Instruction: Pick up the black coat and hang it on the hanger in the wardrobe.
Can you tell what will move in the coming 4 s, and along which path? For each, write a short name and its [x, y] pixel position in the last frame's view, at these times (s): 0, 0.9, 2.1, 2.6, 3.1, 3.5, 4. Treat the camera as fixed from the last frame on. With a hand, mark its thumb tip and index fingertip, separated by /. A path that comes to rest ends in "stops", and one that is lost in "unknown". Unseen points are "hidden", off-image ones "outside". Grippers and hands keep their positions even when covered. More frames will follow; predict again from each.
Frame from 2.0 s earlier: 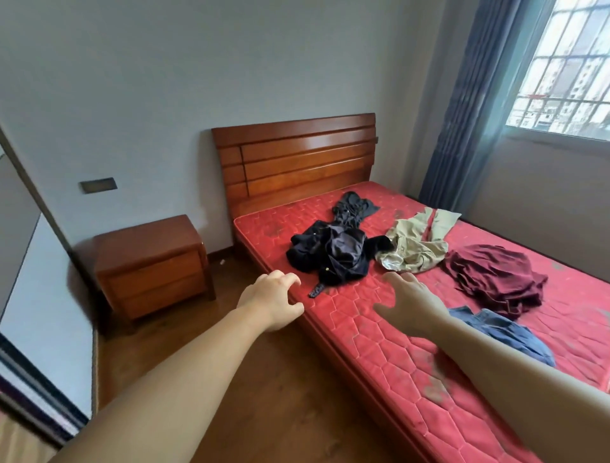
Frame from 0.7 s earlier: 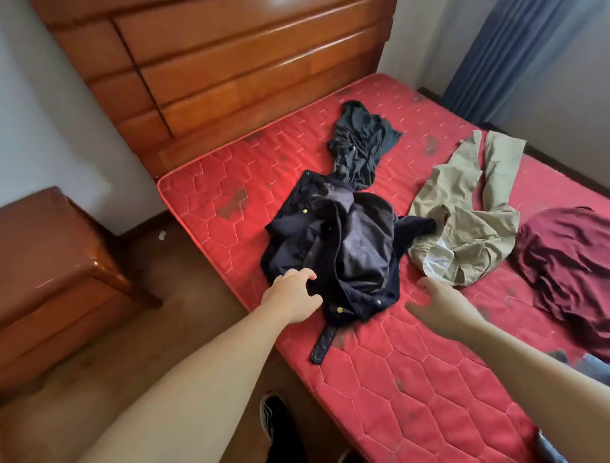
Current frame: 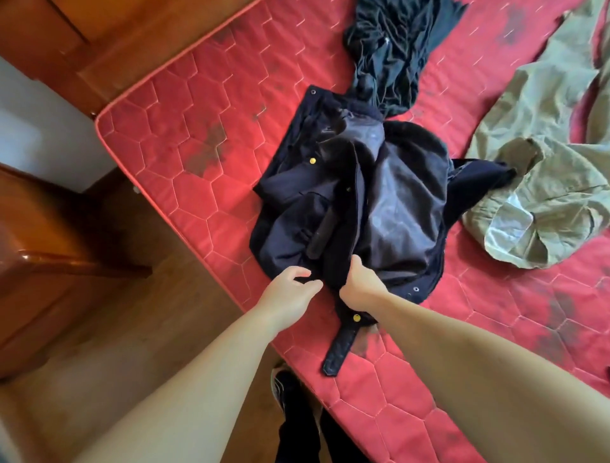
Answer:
black coat: [357, 205] [348, 240] outside outside outside outside outside
left hand: [317, 279]/[311, 271] [369, 206]/[368, 200] unknown
right hand: [346, 288]/[350, 268] [389, 199]/[350, 85] unknown

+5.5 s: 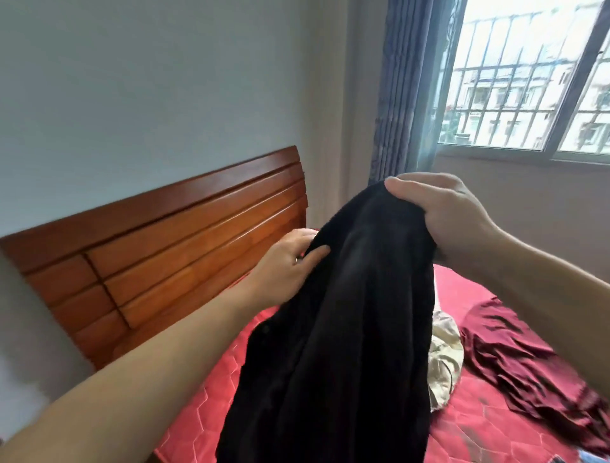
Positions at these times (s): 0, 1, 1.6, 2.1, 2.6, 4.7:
black coat: [343, 339] outside hidden hidden hidden hidden
right hand: [384, 181]/[378, 207] [66, 449]/outside unknown

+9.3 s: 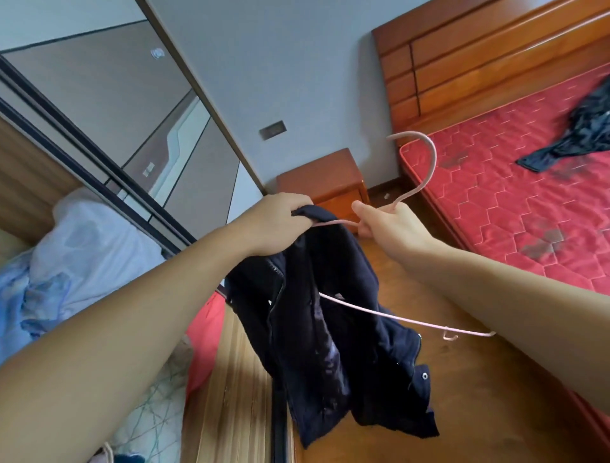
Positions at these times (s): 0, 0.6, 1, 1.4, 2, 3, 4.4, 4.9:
black coat: [324, 329] [303, 294] [285, 285] [276, 307] [276, 269] [267, 266] [333, 289] [313, 270]
pink wire hanger: [372, 258] [356, 184] [344, 147] [277, 195] [245, 199] [245, 170] [267, 208] [265, 184]
left hand: [308, 218]/[309, 227] [293, 180]/[288, 189] [263, 150]/[258, 167] [208, 196]/[209, 203] [181, 201]/[183, 209] [187, 162]/[188, 177] [217, 199]/[222, 178] [225, 146]/[234, 142]
right hand: [354, 201]/[365, 232] [350, 262]/[347, 257] [338, 276]/[339, 261] [377, 243]/[372, 237] [348, 162]/[359, 164] [245, 154]/[260, 150] [243, 189]/[238, 207] [304, 197]/[345, 195]

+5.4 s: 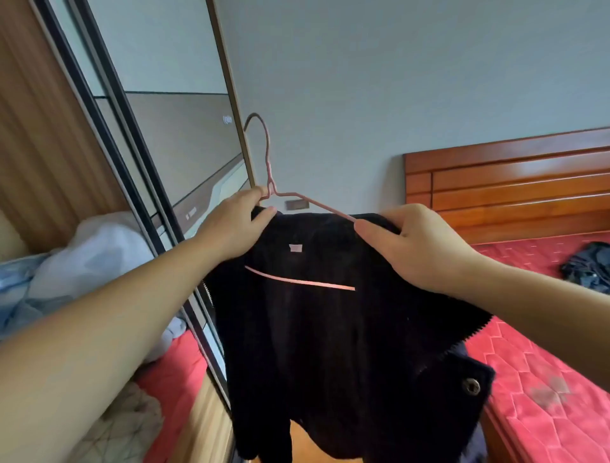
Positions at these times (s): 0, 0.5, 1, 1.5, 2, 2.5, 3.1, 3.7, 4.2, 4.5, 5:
black coat: [338, 334] [241, 218] hidden hidden hidden hidden hidden hidden outside hidden hidden
left hand: [273, 205]/[270, 194] [321, 92]/outside unknown
right hand: [356, 219]/[389, 251] outside/[218, 20] unknown

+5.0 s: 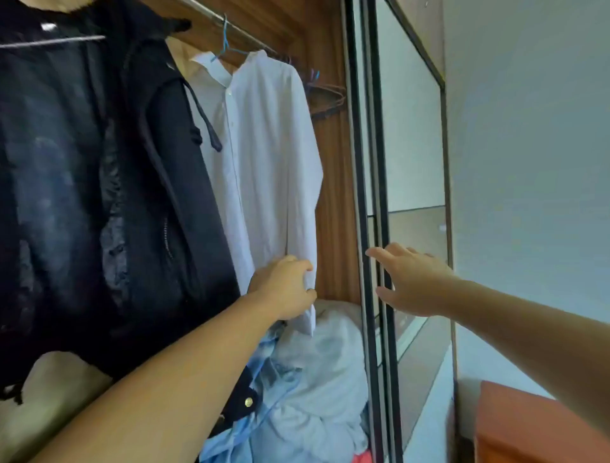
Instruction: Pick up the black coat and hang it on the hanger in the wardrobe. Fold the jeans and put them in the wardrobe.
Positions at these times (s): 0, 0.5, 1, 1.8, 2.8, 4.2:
left hand: [314, 288]/[312, 265] outside unknown
right hand: [372, 285]/[364, 245] outside unknown

